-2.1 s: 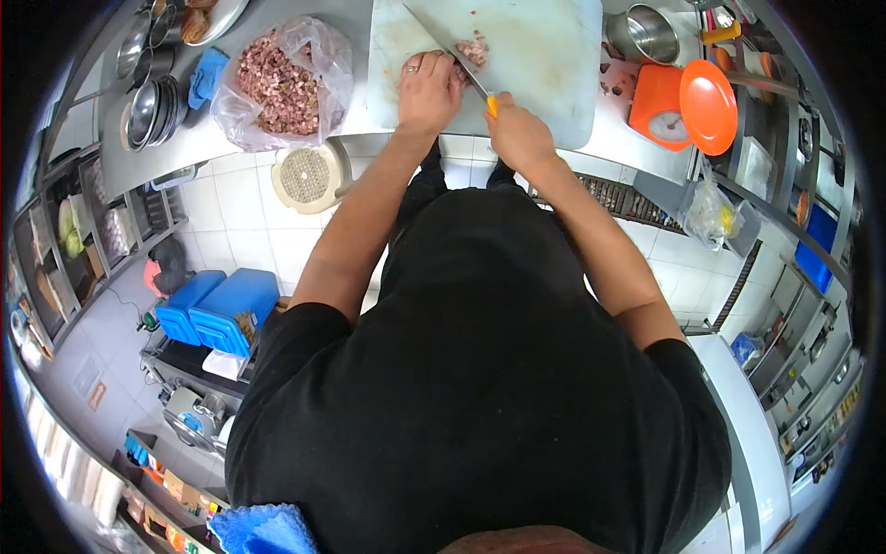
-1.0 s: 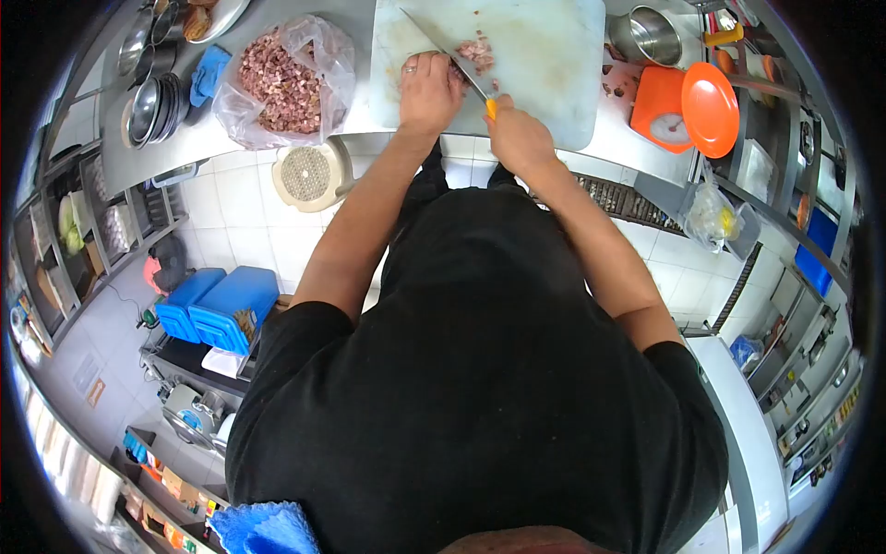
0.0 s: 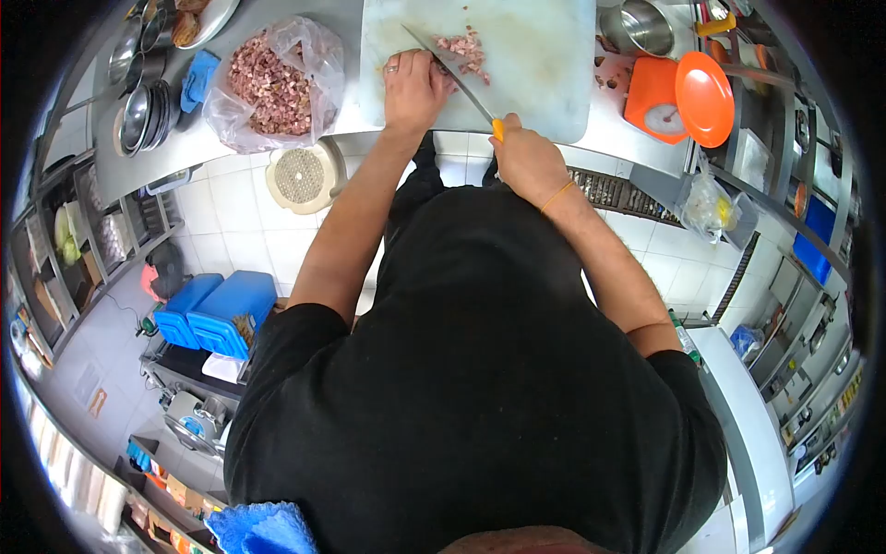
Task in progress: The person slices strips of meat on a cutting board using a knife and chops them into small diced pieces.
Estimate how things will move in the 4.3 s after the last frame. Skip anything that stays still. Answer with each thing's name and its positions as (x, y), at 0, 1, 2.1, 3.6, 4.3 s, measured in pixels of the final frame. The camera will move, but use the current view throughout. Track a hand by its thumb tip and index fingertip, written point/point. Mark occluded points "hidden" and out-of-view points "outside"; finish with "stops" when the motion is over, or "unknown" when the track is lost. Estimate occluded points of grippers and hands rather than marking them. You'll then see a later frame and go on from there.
yellow-handled knife: (465, 89) (465, 96) (457, 90) (445, 90) (435, 68)
left hand: (436, 67)/(431, 60) (425, 67)/(423, 62) (421, 68)/(419, 63) (420, 73)/(417, 68) (410, 75)/(409, 70)
right hand: (494, 141)/(512, 135) (498, 148)/(517, 141) (493, 141)/(512, 133) (473, 141)/(491, 133) (469, 119)/(488, 110)

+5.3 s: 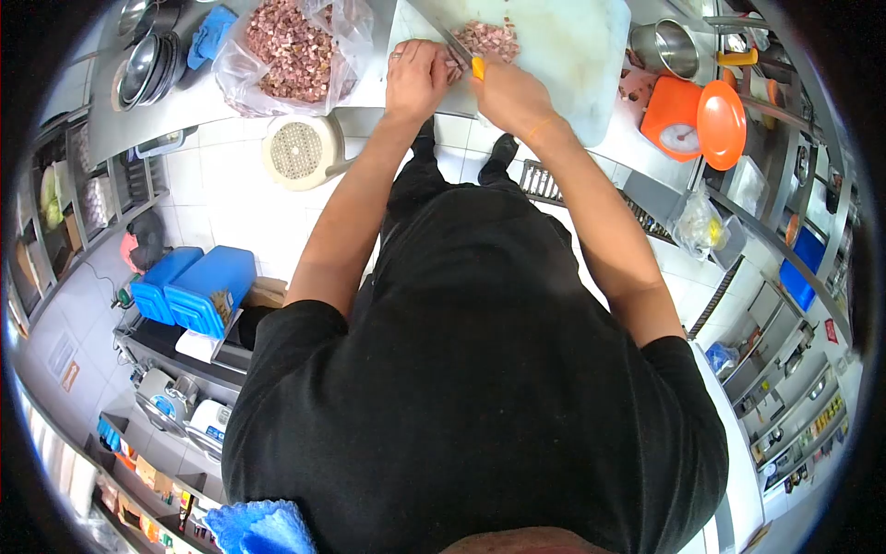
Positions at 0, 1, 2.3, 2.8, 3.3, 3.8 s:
yellow-handled knife: (447, 36) (439, 40) (430, 46) (452, 81) (447, 82) (436, 64)
left hand: (441, 57)/(439, 53) (438, 60)/(437, 54) (428, 64)/(428, 58) (422, 69)/(419, 60) (422, 67)/(421, 63) (413, 72)/(414, 64)
right hand: (475, 80)/(491, 73) (460, 83)/(478, 74) (457, 90)/(472, 86) (484, 131)/(504, 122) (474, 130)/(494, 123) (463, 107)/(483, 99)

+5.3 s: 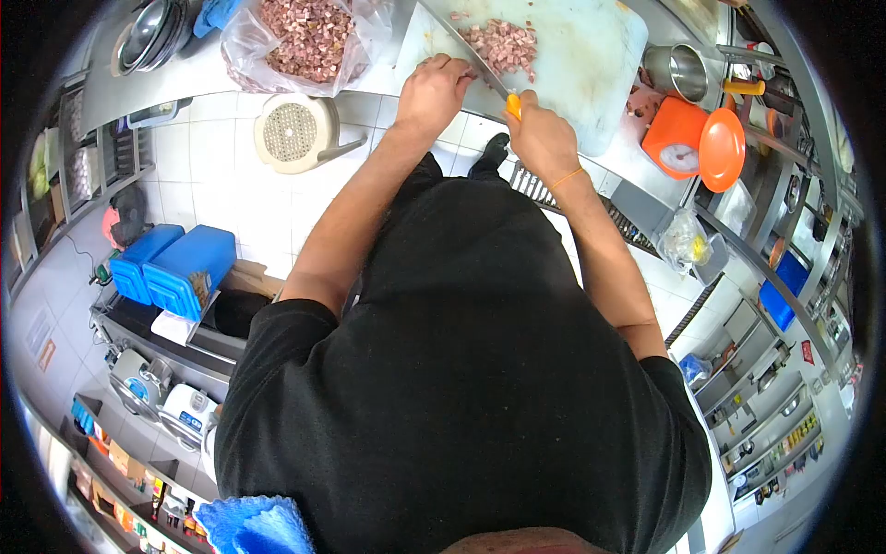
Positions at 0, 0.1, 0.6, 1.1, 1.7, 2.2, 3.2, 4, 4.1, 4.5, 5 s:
yellow-handled knife: (480, 66) (483, 69) (475, 77) (460, 51) (452, 47) (452, 54) (568, 113) (502, 94) (503, 89) (383, 44) (371, 56)
portion of meat pieces: (498, 48) (498, 49) (495, 52) (496, 47) (495, 47) (495, 50) (507, 53) (497, 30) (500, 25) outside (286, 1)
left hand: (467, 79)/(466, 67) (468, 80)/(464, 67) (464, 79)/(461, 73) (461, 83)/(461, 72) (454, 83)/(458, 75) (452, 82)/(455, 77) (499, 46)/(481, 9) (513, 36)/(514, 25) (512, 29)/(513, 19) outside outside
right hand: (506, 116)/(527, 109) (507, 120)/(528, 113) (500, 128)/(519, 123) (489, 97)/(505, 92) (479, 94)/(495, 89) (472, 101)/(491, 95) (563, 155)/(570, 170) (492, 133)/(499, 143) (494, 129)/(500, 140) (394, 87)/(421, 90) (417, 105)/(441, 116)

